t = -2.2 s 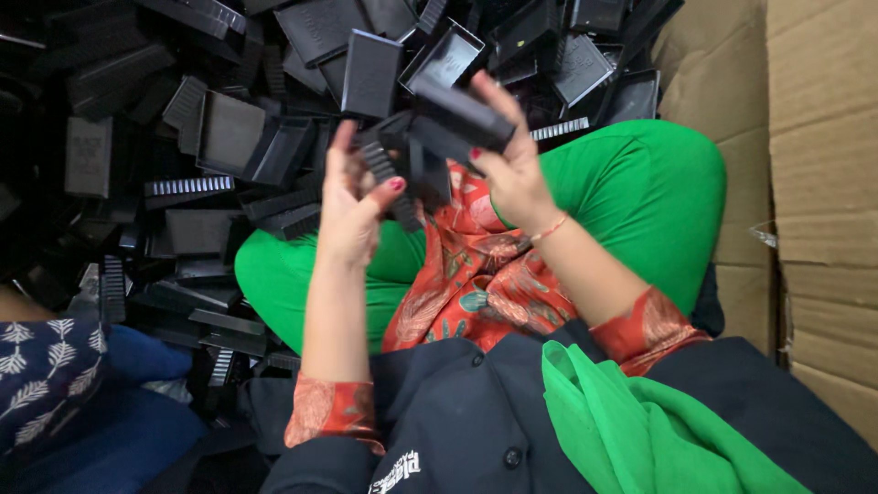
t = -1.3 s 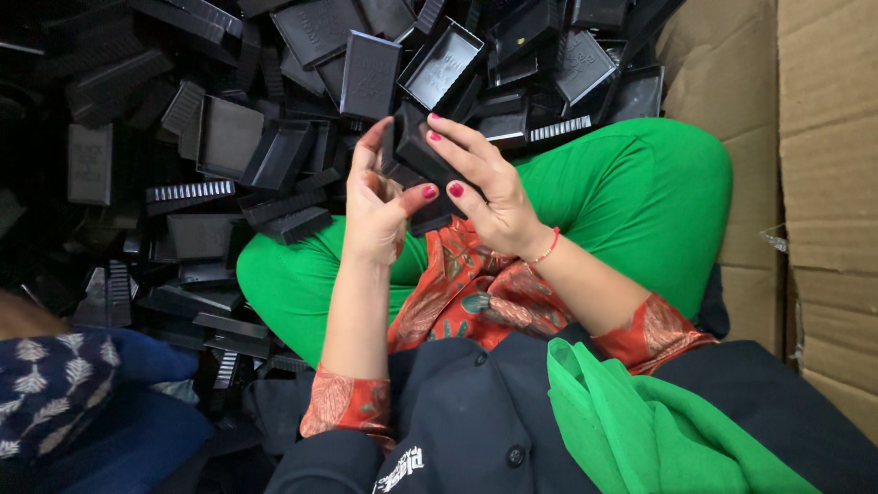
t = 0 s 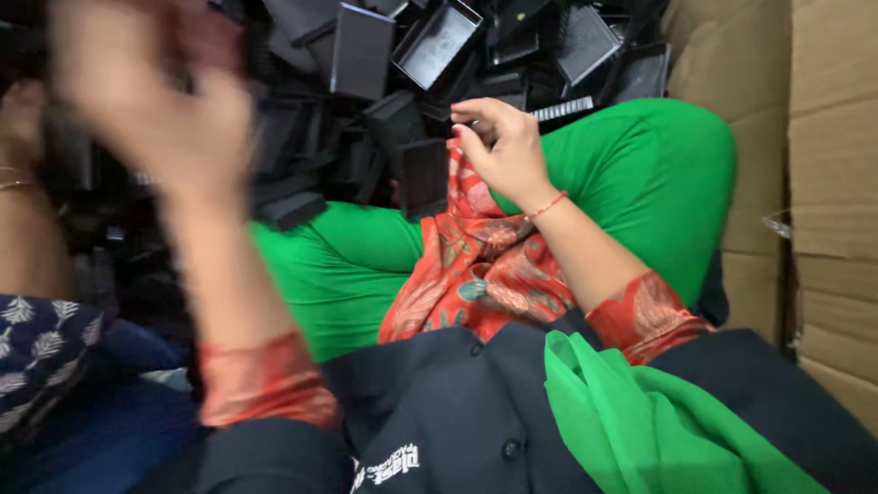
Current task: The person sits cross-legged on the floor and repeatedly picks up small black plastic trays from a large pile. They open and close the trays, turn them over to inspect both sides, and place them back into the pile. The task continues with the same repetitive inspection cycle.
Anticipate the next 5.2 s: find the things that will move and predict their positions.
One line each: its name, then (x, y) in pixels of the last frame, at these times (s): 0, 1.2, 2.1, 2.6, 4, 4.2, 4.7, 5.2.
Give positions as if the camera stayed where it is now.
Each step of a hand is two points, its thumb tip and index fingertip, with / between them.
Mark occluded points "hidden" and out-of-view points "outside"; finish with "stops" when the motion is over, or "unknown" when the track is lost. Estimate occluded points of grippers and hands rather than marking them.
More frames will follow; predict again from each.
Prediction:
black plastic tray: (423, 178) (381, 178) (395, 146) (397, 151) hidden hidden hidden hidden
black plastic tray: (436, 43) (436, 43) (412, 129) (420, 148) hidden hidden hidden hidden
ribbed black plastic tray: hidden hidden hidden (432, 83) (432, 83) (432, 83) (495, 122) (555, 96)
right hand: (459, 129)/(458, 111) (451, 128)/(433, 104) (439, 181)/(415, 105) (436, 172)/(414, 127) (476, 105)/(477, 83) (479, 102)/(485, 71) (486, 126)/(460, 108) (573, 92)/(579, 33)

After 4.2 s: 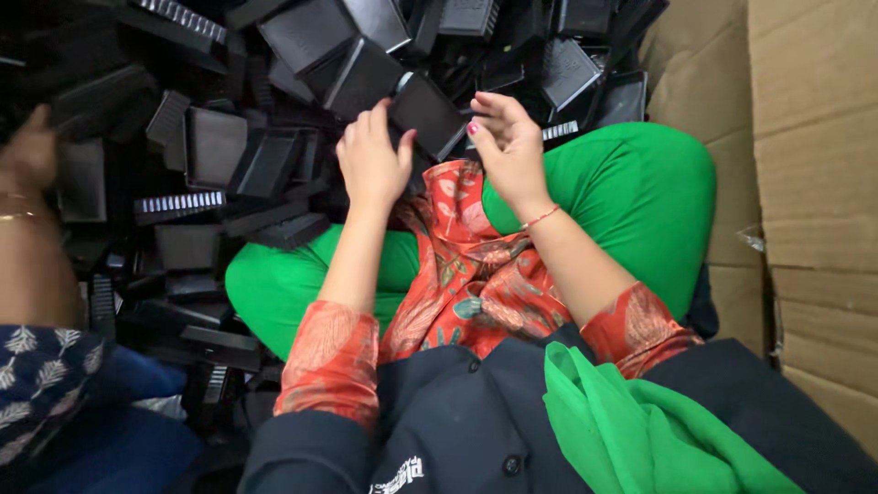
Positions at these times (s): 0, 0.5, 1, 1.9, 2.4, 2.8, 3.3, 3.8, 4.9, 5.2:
ribbed black plastic tray: (428, 114) (487, 146) (543, 120) (479, 135) (495, 123) (487, 115) (445, 152) (438, 160) hidden hidden
black plastic tray: hidden hidden hidden (460, 166) (461, 233) (435, 198) (429, 184) (418, 185) hidden hidden
left hand: (400, 139)/(375, 108) (447, 102)/(450, 93) (455, 82)/(457, 59) (473, 196)/(446, 122) (480, 213)/(453, 170) (456, 226)/(411, 175) (419, 187)/(407, 131) (408, 181)/(390, 141) (164, 101)/(84, 111) unknown
right hand: (471, 126)/(476, 97) (478, 149)/(453, 133) (560, 116)/(564, 61) (494, 127)/(465, 116) (513, 112)/(495, 103) (496, 123)/(488, 87) (446, 175)/(448, 117) (448, 187)/(433, 133) (447, 177)/(434, 146) (460, 154)/(456, 125)

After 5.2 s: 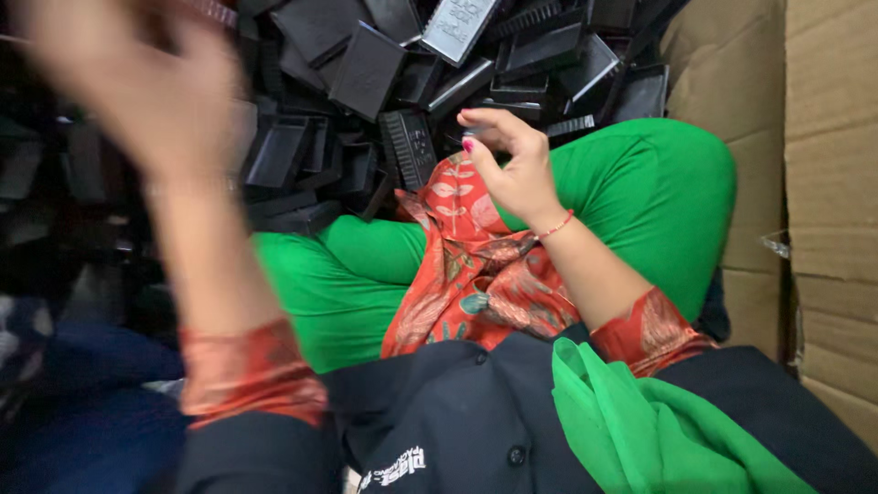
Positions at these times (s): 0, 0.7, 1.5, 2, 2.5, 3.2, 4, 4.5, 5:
ribbed black plastic tray: (407, 148) (467, 131) (502, 95) (511, 97) (456, 129) (433, 159) hidden hidden hidden
black plastic tray: hidden hidden hidden (451, 129) (429, 168) (423, 170) hidden hidden hidden
ribbed black plastic tray: hidden hidden hidden hidden hidden hidden (448, 126) (457, 136) (513, 112)
right hand: (471, 145)/(467, 116) (459, 180)/(495, 72) (513, 121)/(512, 74) (524, 124)/(511, 75) (470, 162)/(460, 102) (453, 175)/(436, 127) (465, 154)/(457, 119) (495, 126)/(509, 82) (559, 124)/(503, 72)

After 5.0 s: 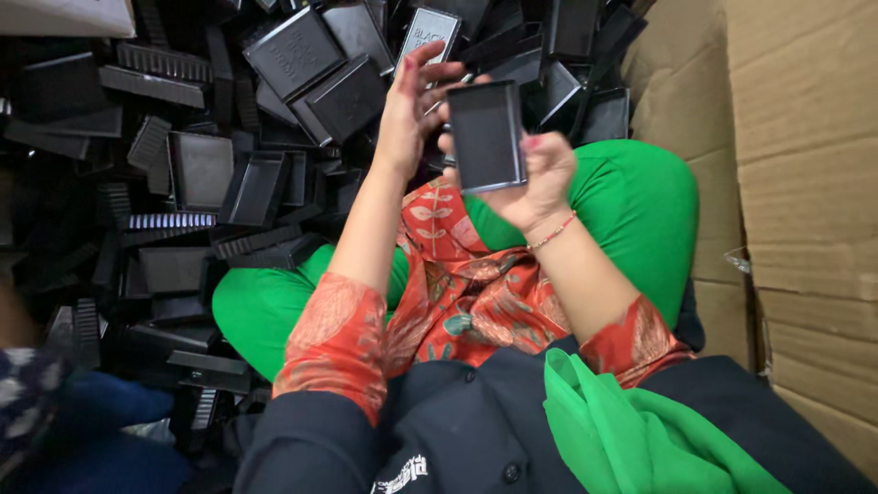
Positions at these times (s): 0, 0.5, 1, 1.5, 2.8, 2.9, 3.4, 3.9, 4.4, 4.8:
ribbed black plastic tray: (487, 134) (531, 107) (466, 112) (430, 159) hidden hidden hidden hidden hidden hidden
black plastic tray: hidden hidden (408, 143) (418, 166) hidden hidden hidden hidden hidden hidden
ribbed black plastic tray: hidden hidden hidden hidden (465, 146) (465, 146) (468, 162) (448, 171) (396, 185) (385, 197)
black plastic tray: hidden hidden hidden hidden hidden hidden (481, 127) (476, 130) (456, 134) (414, 158)
left hand: (428, 78)/(441, 60) (463, 100)/(443, 69) (409, 147)/(389, 102) (425, 171)/(389, 119) unknown
right hand: (532, 144)/(476, 95) (586, 123)/(534, 79) (474, 147)/(474, 88) (457, 173)/(439, 127) (502, 121)/(508, 87) (540, 92)/(558, 55) (520, 111)/(531, 81) (465, 153)/(488, 130) (457, 163)/(464, 120) (449, 180)/(423, 127)

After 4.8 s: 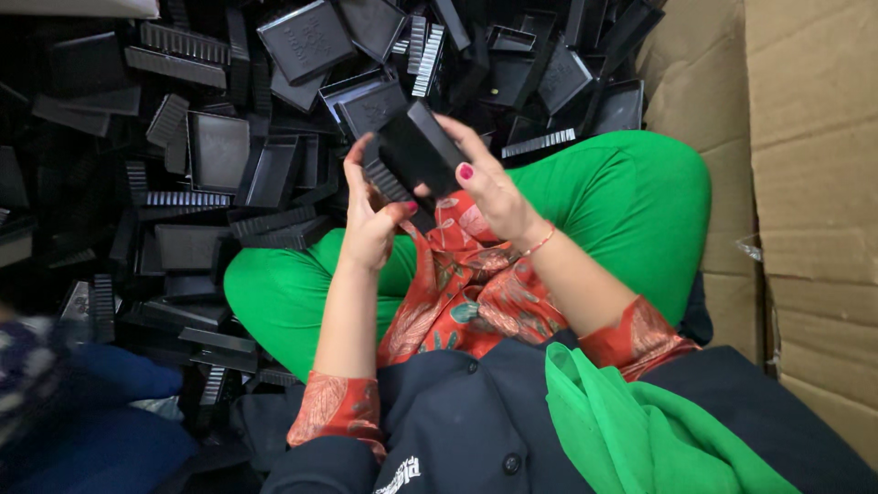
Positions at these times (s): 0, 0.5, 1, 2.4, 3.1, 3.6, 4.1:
ribbed black plastic tray: (395, 185) (410, 177) (413, 186) hidden hidden hidden hidden
black plastic tray: (425, 148) (438, 171) (428, 168) hidden hidden hidden hidden
black plastic tray: hidden hidden hidden (432, 186) (460, 150) (482, 133) (445, 162)
embossed black plastic tray: (373, 110) (373, 110) (373, 110) (373, 110) (373, 110) (390, 109) (417, 151)
left hand: (410, 208)/(374, 143) (429, 209)/(384, 148) (419, 209)/(377, 128) unknown
right hand: (459, 171)/(435, 119) (449, 200)/(442, 111) (442, 204)/(422, 154) (463, 148)/(461, 115) (454, 171)/(436, 142) (492, 137)/(489, 83) (450, 182)/(435, 130)

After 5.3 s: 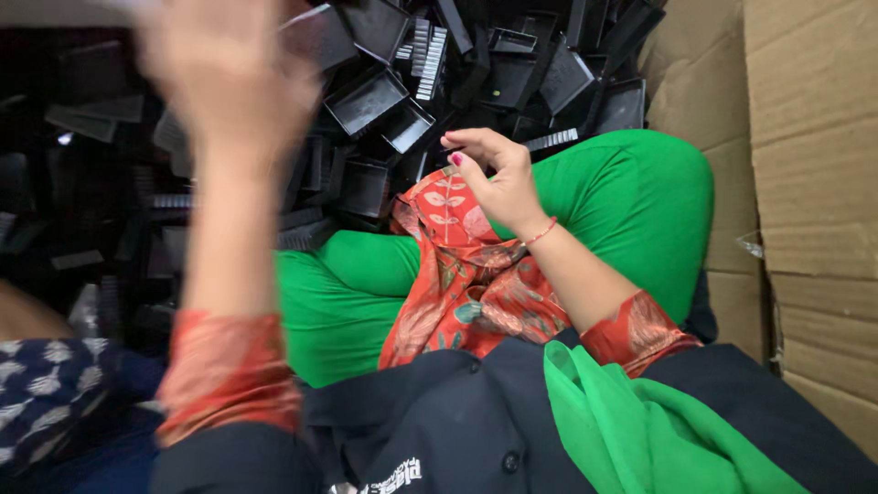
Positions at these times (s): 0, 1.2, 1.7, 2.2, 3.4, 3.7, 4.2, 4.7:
ribbed black plastic tray: hidden (535, 95) (589, 81) (528, 95) (426, 170) (416, 172) (88, 108) hidden
black plastic tray: hidden hidden hidden (430, 135) (414, 178) (409, 178) (89, 122) hidden
black plastic tray: (366, 100) (431, 54) hidden hidden hidden hidden hidden hidden
left hand: (333, 66)/(298, 26) (430, 92)/(420, 83) (441, 129)/(432, 118) (453, 144)/(411, 104) (414, 171)/(399, 146) (395, 159)/(390, 145) (215, 122)/(165, 135) unknown
right hand: (460, 159)/(452, 138) (515, 123)/(540, 81) (595, 87)/(584, 74) (530, 104)/(520, 94) (455, 173)/(433, 139) (439, 204)/(422, 153) (445, 179)/(434, 146) (504, 114)/(542, 78)

